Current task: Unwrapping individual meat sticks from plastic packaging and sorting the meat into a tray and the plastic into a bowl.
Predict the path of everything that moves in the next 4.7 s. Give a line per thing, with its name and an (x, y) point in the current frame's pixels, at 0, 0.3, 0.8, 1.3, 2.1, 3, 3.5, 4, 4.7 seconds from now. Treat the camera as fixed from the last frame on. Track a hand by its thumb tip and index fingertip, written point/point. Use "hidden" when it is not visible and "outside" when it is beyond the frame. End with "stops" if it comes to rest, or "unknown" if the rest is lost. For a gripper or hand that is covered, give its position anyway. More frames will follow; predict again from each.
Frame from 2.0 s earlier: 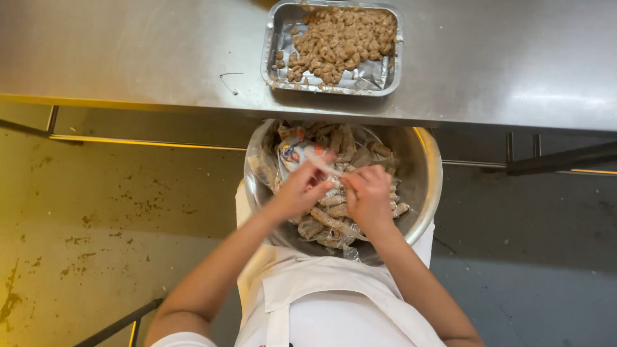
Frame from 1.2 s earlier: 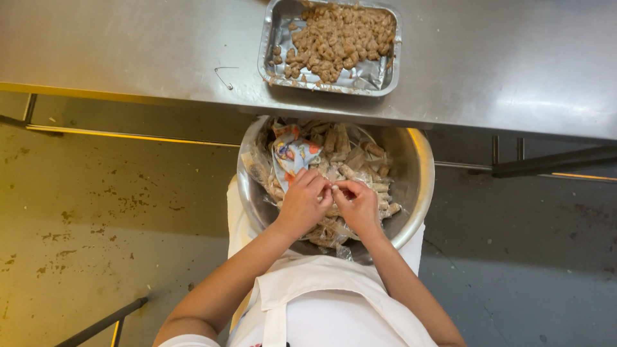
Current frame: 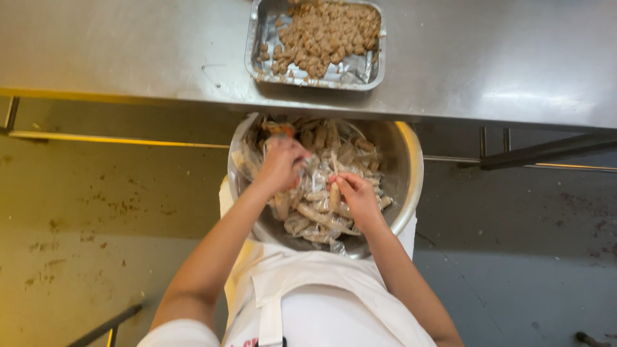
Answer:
light blue patterned cloth: (281, 137) (309, 170) (297, 165) stops
plastic-wrapped meat stick: (335, 193) (321, 190) hidden hidden hidden hidden hidden hidden hidden
left hand: (304, 164)/(306, 158) (314, 167)/(320, 171) (318, 189)/(325, 174) (330, 179)/(332, 173) (348, 174)/(361, 165) (345, 164)/(347, 179) (223, 96)/(215, 67) (326, 160)/(331, 156) (213, 64)/(209, 45)
right hand: (338, 179)/(330, 179) (318, 187)/(315, 188) (356, 135)/(354, 123) (379, 141)/(380, 139) (347, 179)/(340, 185) (340, 181)/(328, 180) (351, 180)/(342, 182) (345, 163)/(341, 160) (349, 170)/(344, 178)

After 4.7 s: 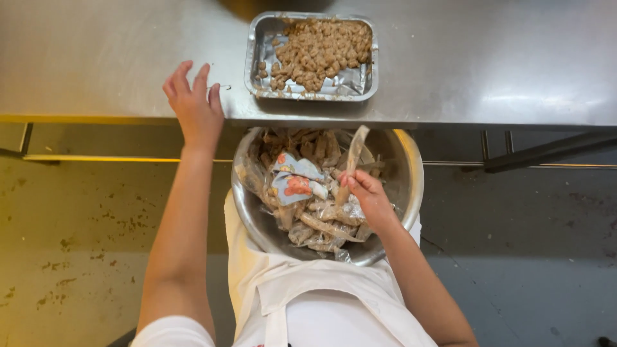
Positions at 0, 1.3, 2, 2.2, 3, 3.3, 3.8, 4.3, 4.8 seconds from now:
plastic-wrapped meat stick: (346, 183) (376, 111) (320, 173) (323, 181) (341, 184) (340, 178) (346, 185) (333, 203) (332, 206)
left hand: (213, 84)/(209, 68) (259, 125)/(260, 83) (289, 154)/(281, 123) (240, 107)/(233, 85) (248, 132)/(256, 124) (338, 189)/(344, 201) (342, 199)/(343, 187) (334, 205)/(331, 201) (330, 199)/(330, 199)
right hand: (348, 179)/(343, 186) (382, 99)/(372, 107) (321, 176)/(322, 177) (324, 183)/(324, 186) (341, 188)/(341, 193) (344, 174)/(339, 175) (339, 190)/(340, 184) (332, 203)/(335, 198) (335, 207)/(327, 206)

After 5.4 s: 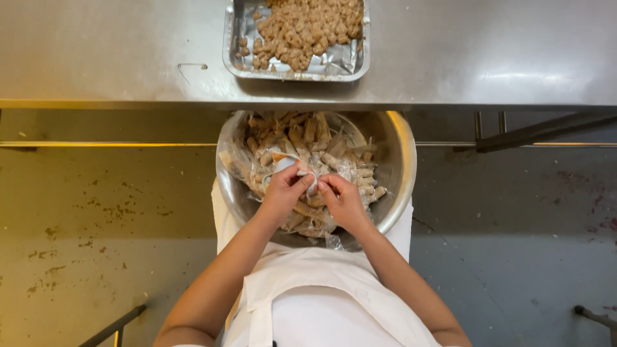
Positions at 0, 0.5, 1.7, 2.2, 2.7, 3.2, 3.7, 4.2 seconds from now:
light blue patterned cloth: (292, 170) (288, 144) (294, 165) stops
plastic-wrapped meat stick: (316, 188) (315, 160) hidden hidden hidden hidden hidden hidden
plastic-wrapped meat stick: hidden hidden (384, 146) (348, 186) (336, 192) (389, 180) (327, 155) (331, 174)
left hand: (313, 176)/(312, 173) (319, 179)/(304, 141) (381, 157)/(377, 159) (333, 116)/(338, 122) (334, 187)/(330, 181) (254, 79)/(274, 43) (341, 180)/(348, 189) (330, 178)/(331, 175)
right hand: (318, 182)/(314, 185) (330, 149)/(319, 139) (405, 128)/(386, 123) (351, 169)/(344, 179) (341, 183)/(338, 188) (392, 169)/(379, 181) (340, 154)/(335, 150) (330, 176)/(330, 171)

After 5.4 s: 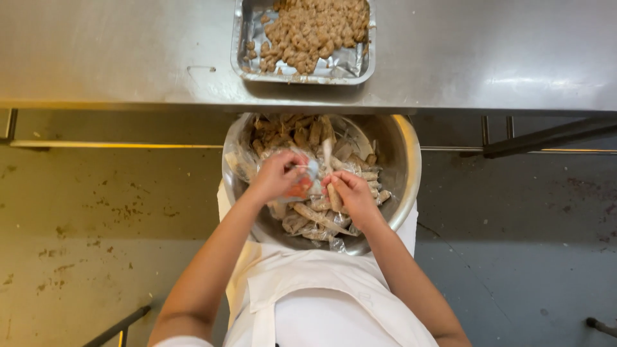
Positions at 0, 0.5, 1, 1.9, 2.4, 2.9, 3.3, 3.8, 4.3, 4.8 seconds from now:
light blue patterned cloth: (300, 179) (306, 183) (284, 169) (271, 166) stops
plastic-wrapped meat stick: (334, 192) (318, 195) (313, 181) hidden hidden hidden hidden hidden hidden hidden
plastic-wrapped meat stick: hidden hidden hidden (332, 179) (345, 188) (353, 186) (376, 183) (325, 164) (325, 173) (319, 193)
left hand: (306, 173)/(303, 169) (324, 198)/(319, 178) (294, 164)/(275, 128) (331, 126)/(347, 133) (322, 146)/(326, 131) (342, 182)/(341, 175) (270, 90)/(283, 49) (318, 178)/(321, 174) (319, 178)/(321, 175) (317, 195)/(317, 188)
right hand: (333, 177)/(325, 179) (313, 184)/(307, 191) (315, 168)/(307, 167) (339, 154)/(331, 157) (342, 177)/(338, 188) (353, 186)/(352, 195) (374, 183)/(363, 187) (335, 163)/(331, 160) (325, 176)/(323, 174) (319, 194)/(320, 189)

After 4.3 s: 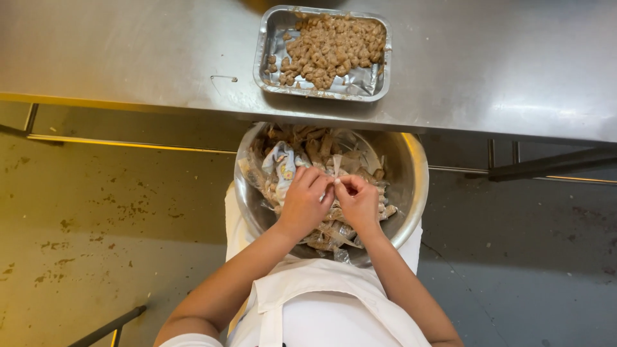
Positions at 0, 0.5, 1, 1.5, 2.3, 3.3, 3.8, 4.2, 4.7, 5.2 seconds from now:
light blue patterned cloth: (283, 164) (283, 164) (298, 184) (313, 187) stops
plastic-wrapped meat stick: (336, 181) (329, 200) (322, 206) (322, 201) hidden hidden hidden hidden hidden hidden
plastic-wrapped meat stick: hidden hidden hidden hidden hidden (350, 194) (411, 200) (378, 187) (338, 184) (341, 200)
left hand: (331, 185)/(333, 182) (327, 202)/(327, 195) (299, 160)/(299, 152) (315, 184)/(316, 184) (328, 131)/(335, 95) (341, 193)/(354, 178) (313, 98)/(311, 102) (300, 159)/(304, 128) (338, 177)/(342, 178) (338, 202)/(338, 198)
right hand: (336, 184)/(334, 182) (329, 201)/(330, 196) (320, 191)/(315, 191) (317, 199)/(315, 204) (363, 184)/(361, 186) (344, 183)/(336, 194) (413, 208)/(402, 215) (378, 187)/(376, 191) (336, 193)/(338, 186) (344, 199)/(346, 193)

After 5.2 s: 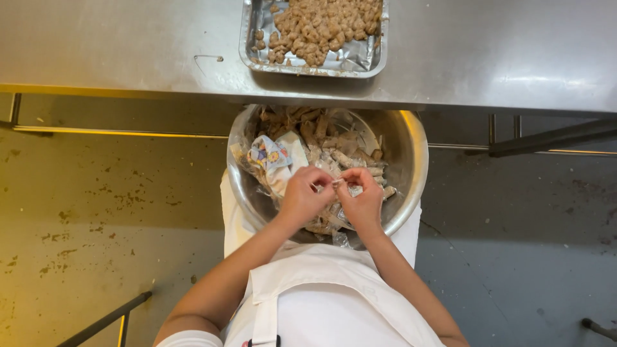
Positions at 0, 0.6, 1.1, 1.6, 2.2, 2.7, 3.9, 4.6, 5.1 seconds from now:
light blue patterned cloth: (278, 159) (278, 159) (317, 172) (280, 158) stops
plastic-wrapped meat stick: (336, 184) (327, 187) (328, 187) (314, 161) hidden hidden hidden hidden hidden
plastic-wrapped meat stick: hidden hidden hidden hidden (348, 165) (383, 159) (329, 188) (363, 171) (320, 181)
left hand: (334, 186)/(334, 182) (328, 175)/(327, 172) (323, 170)/(324, 167) (324, 180)/(320, 141) (345, 180)/(351, 151) (371, 160)/(384, 140) (324, 183)/(324, 178) (278, 116)/(282, 85) (317, 154)/(322, 160)
right hand: (340, 183)/(342, 176) (334, 185)/(325, 186) (325, 184)/(321, 187) (335, 149)/(327, 136) (350, 159)/(345, 159) (407, 152)/(402, 127) (331, 183)/(330, 189) (362, 171)/(361, 176) (331, 167)/(332, 165)

